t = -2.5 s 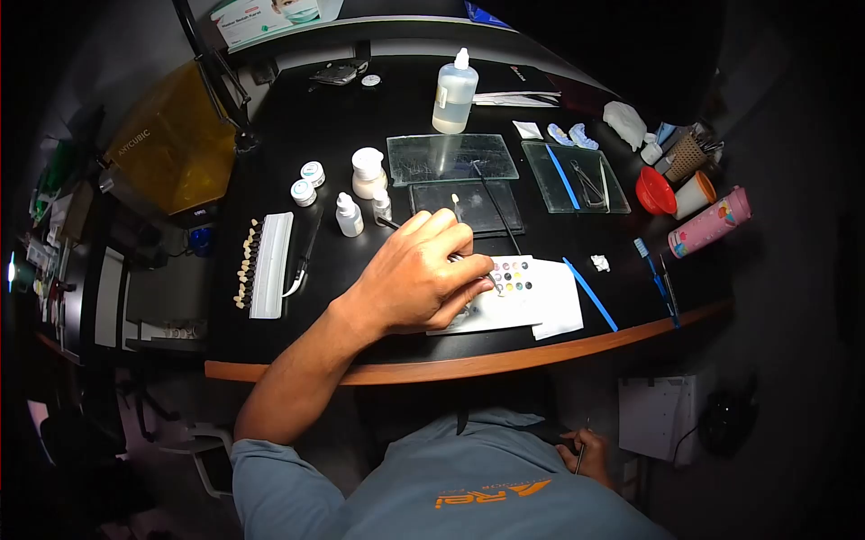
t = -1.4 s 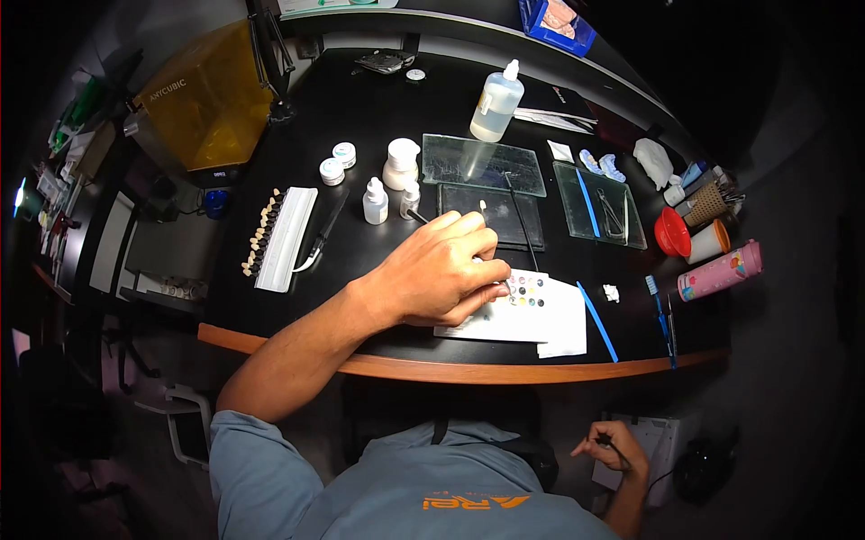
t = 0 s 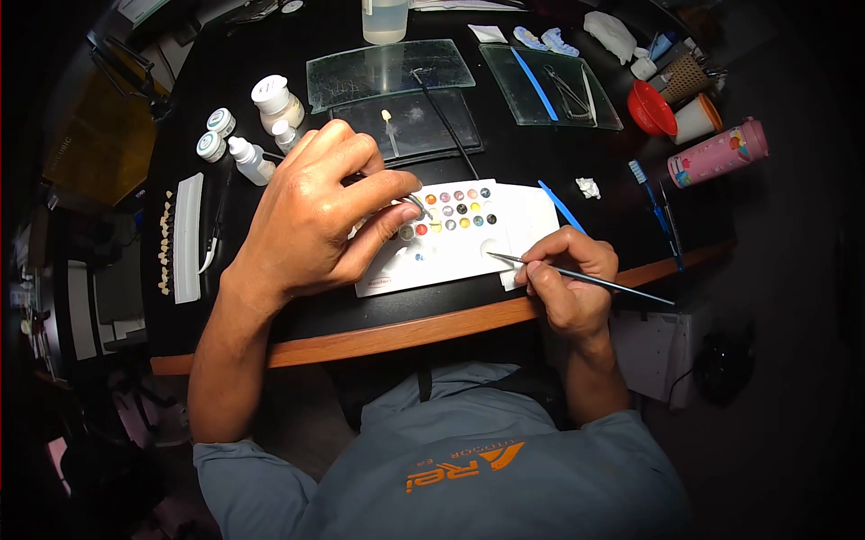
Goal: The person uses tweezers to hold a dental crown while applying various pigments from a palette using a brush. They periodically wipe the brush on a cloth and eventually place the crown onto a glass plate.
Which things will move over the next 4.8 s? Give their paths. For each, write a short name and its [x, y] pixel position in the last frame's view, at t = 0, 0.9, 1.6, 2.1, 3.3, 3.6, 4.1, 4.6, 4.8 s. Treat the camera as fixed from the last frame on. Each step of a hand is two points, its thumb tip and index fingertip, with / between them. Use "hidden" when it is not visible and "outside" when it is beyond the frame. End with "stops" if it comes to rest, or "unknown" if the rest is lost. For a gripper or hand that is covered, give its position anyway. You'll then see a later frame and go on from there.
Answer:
metal tweezers: [406, 198] [388, 203] [378, 168] [387, 154] [397, 174] stops
small white dental crown: [434, 220] [434, 223] [412, 146] [404, 130] [421, 152] stops
fine brush with blue-gray handle: [581, 277] [611, 245] [580, 186] [573, 187] [548, 224] [551, 227] stops
left hand: [402, 210]/[408, 186] [400, 208]/[406, 186] [400, 181]/[414, 149] [388, 163]/[402, 149] [392, 185]/[385, 192] stops
right hand: [528, 264]/[528, 264] [568, 235]/[562, 231] [518, 164]/[520, 150] [514, 164]/[517, 147] [475, 185]/[484, 174] [482, 186]/[489, 181] [485, 186]/[491, 180] [484, 189]/[489, 183] [482, 193]/[485, 186]

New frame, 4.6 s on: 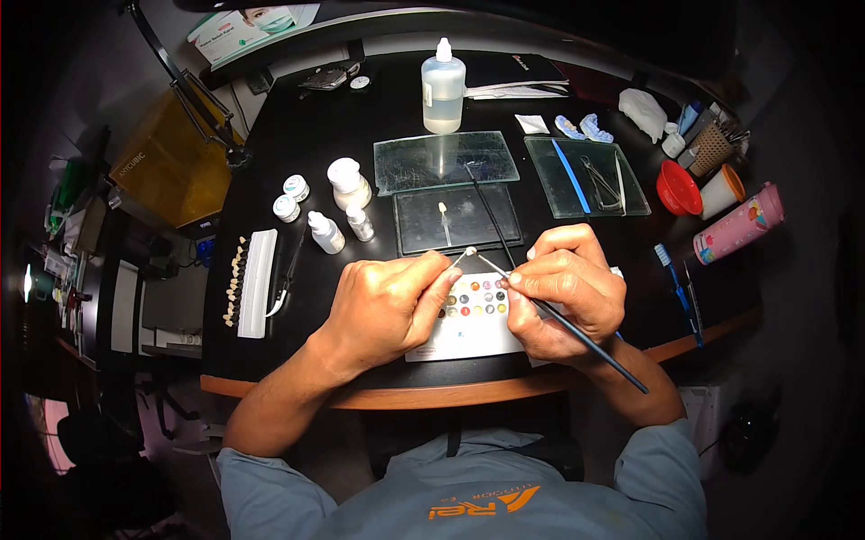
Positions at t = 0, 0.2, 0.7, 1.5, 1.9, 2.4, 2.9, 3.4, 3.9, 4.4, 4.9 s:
fine brush with blue-gray handle: [565, 321] [565, 324] [565, 325] [578, 270] [579, 268] [577, 310] [564, 321] stops
left hand: [446, 274]/[440, 279] [446, 275]/[441, 280] [446, 275]/[441, 278] [445, 268]/[439, 269] [444, 269]/[439, 268] [447, 273]/[451, 258] [448, 279]/[457, 257] [451, 280]/[454, 261] [452, 274]/[438, 281] [452, 274]/[439, 279] [445, 266]/[445, 274]
right hand: [514, 287]/[517, 285] [513, 290]/[514, 287] [513, 291]/[514, 288] [538, 314]/[546, 315] [539, 312]/[549, 316] [532, 285]/[531, 281] [516, 291]/[514, 285] [515, 291]/[513, 284] [515, 290]/[515, 284] [515, 291]/[516, 284] [513, 287]/[510, 280]

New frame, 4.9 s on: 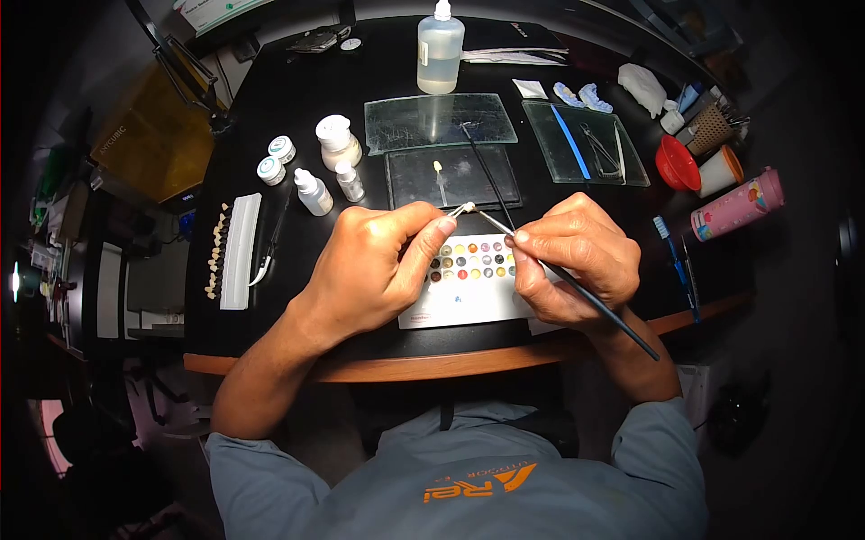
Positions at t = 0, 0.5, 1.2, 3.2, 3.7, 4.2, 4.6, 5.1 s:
fine brush with blue-gray handle: [572, 281] [547, 292] [569, 287] [563, 296] [561, 292] [562, 294] [565, 291] [559, 295]
left hand: [445, 222]/[443, 233] [449, 213]/[455, 249] [454, 228]/[457, 221] unknown
right hand: [519, 245]/[519, 237] [502, 249]/[507, 242] [522, 249]/[525, 242] [513, 254]/[515, 247] [517, 253]/[519, 245] [514, 251]/[515, 243] [518, 249]/[518, 241] [512, 254]/[517, 250]

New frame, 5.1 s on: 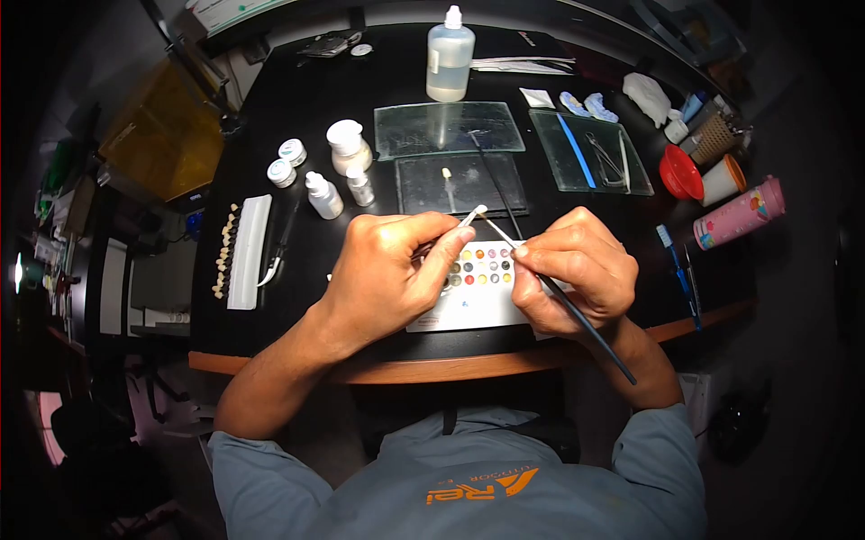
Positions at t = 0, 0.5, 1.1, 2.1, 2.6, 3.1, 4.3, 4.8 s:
metal tweezers: [462, 224] [444, 197] [422, 178] [338, 135] [353, 145] [359, 149] [369, 148] [368, 151]
small white dental crown: [481, 209] [458, 178] [437, 161] [353, 115] [368, 124] [375, 127] hidden hidden
fine brush with blue-gray handle: [565, 300] [591, 278] [578, 288] [426, 199] stops
left hand: [464, 235]/[460, 231] [442, 208]/[433, 218] [419, 188]/[415, 182] [341, 146]/[330, 141] [355, 152]/[346, 141] [360, 159]/[349, 149] [368, 166]/[353, 169] [370, 168]/[353, 171]
right hand: [520, 259]/[525, 256] [553, 239]/[556, 229] [568, 264]/[557, 248] [432, 158]/[424, 157] [437, 169]/[436, 164] [451, 163]/[441, 154] [497, 164]/[519, 166] [508, 164]/[520, 169]

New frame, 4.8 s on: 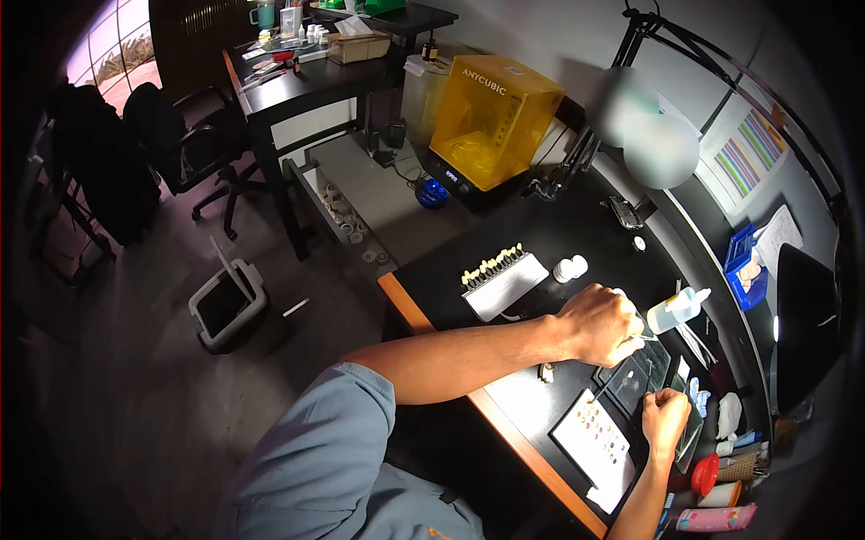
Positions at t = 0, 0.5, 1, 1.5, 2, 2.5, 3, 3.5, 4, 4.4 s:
metal tweezers: [642, 337] [642, 338] [638, 349] [634, 361] [634, 365] [633, 362] [634, 363] [634, 364] [632, 367] [633, 373]
small white dental crown: hidden hidden hidden [648, 364] [648, 369] [647, 365] [647, 365] [646, 366] [644, 370] [640, 382]
thin black brush: hidden hidden [667, 492] [646, 492] [640, 489] [628, 513] [623, 506] stops
left hand: [636, 346]/[623, 334] [637, 346]/[622, 334] [635, 358]/[626, 348] [634, 368]/[639, 360] [634, 372]/[637, 364] [635, 370]/[637, 361] [635, 371]/[636, 362] [634, 372]/[636, 364] [630, 373]/[636, 365] [629, 380]/[638, 370]
right hand: [652, 396]/[653, 403] [676, 399]/[676, 409] [679, 474]/[684, 463] [645, 487]/[645, 484] [639, 479]/[637, 478] [625, 503]/[629, 499] [621, 496]/[625, 494] [622, 496]/[621, 500] [615, 499]/[618, 501] [618, 502]/[625, 496]

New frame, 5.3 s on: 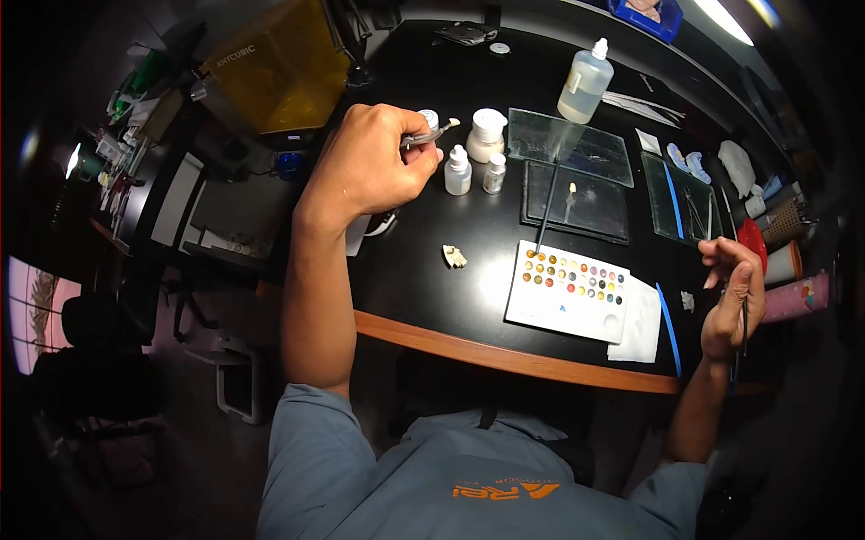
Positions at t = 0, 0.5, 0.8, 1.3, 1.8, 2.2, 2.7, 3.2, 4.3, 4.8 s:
metal tweezers: [423, 138] [276, 214] [289, 223] [251, 258] [367, 229] [541, 182] [578, 182] [585, 181] [617, 169] [593, 203]
small white dental crown: [454, 121] [287, 190] [299, 200] [252, 231] [417, 189] [573, 172] [598, 179] [606, 172] [635, 146] [614, 195]
thin black brush: [745, 304] [717, 261] [551, 233] [548, 398] [585, 449] [737, 301] [695, 243] [686, 244] [675, 250] [683, 247]
tooth shade tab on a metal stem: [572, 197] [572, 197] [572, 197] [572, 197] [572, 197] [572, 197] hidden hidden [617, 219] [626, 221]
left hand: [433, 152]/[419, 152] [292, 221]/[284, 218] [304, 233]/[295, 226] [280, 247]/[274, 242] [396, 237]/[386, 222] [541, 197]/[532, 185] [572, 195]/[567, 178] [583, 198]/[579, 188] [644, 207]/[634, 205] [597, 213]/[600, 189]
right hand: [746, 266]/[719, 241] [707, 240]/[688, 252] [553, 274]/[577, 289] [513, 526]/[585, 488] outside/[625, 496] [702, 329]/[719, 359] [664, 224]/[669, 233] [659, 231]/[666, 247] [642, 239]/[640, 230] [650, 233]/[650, 230]

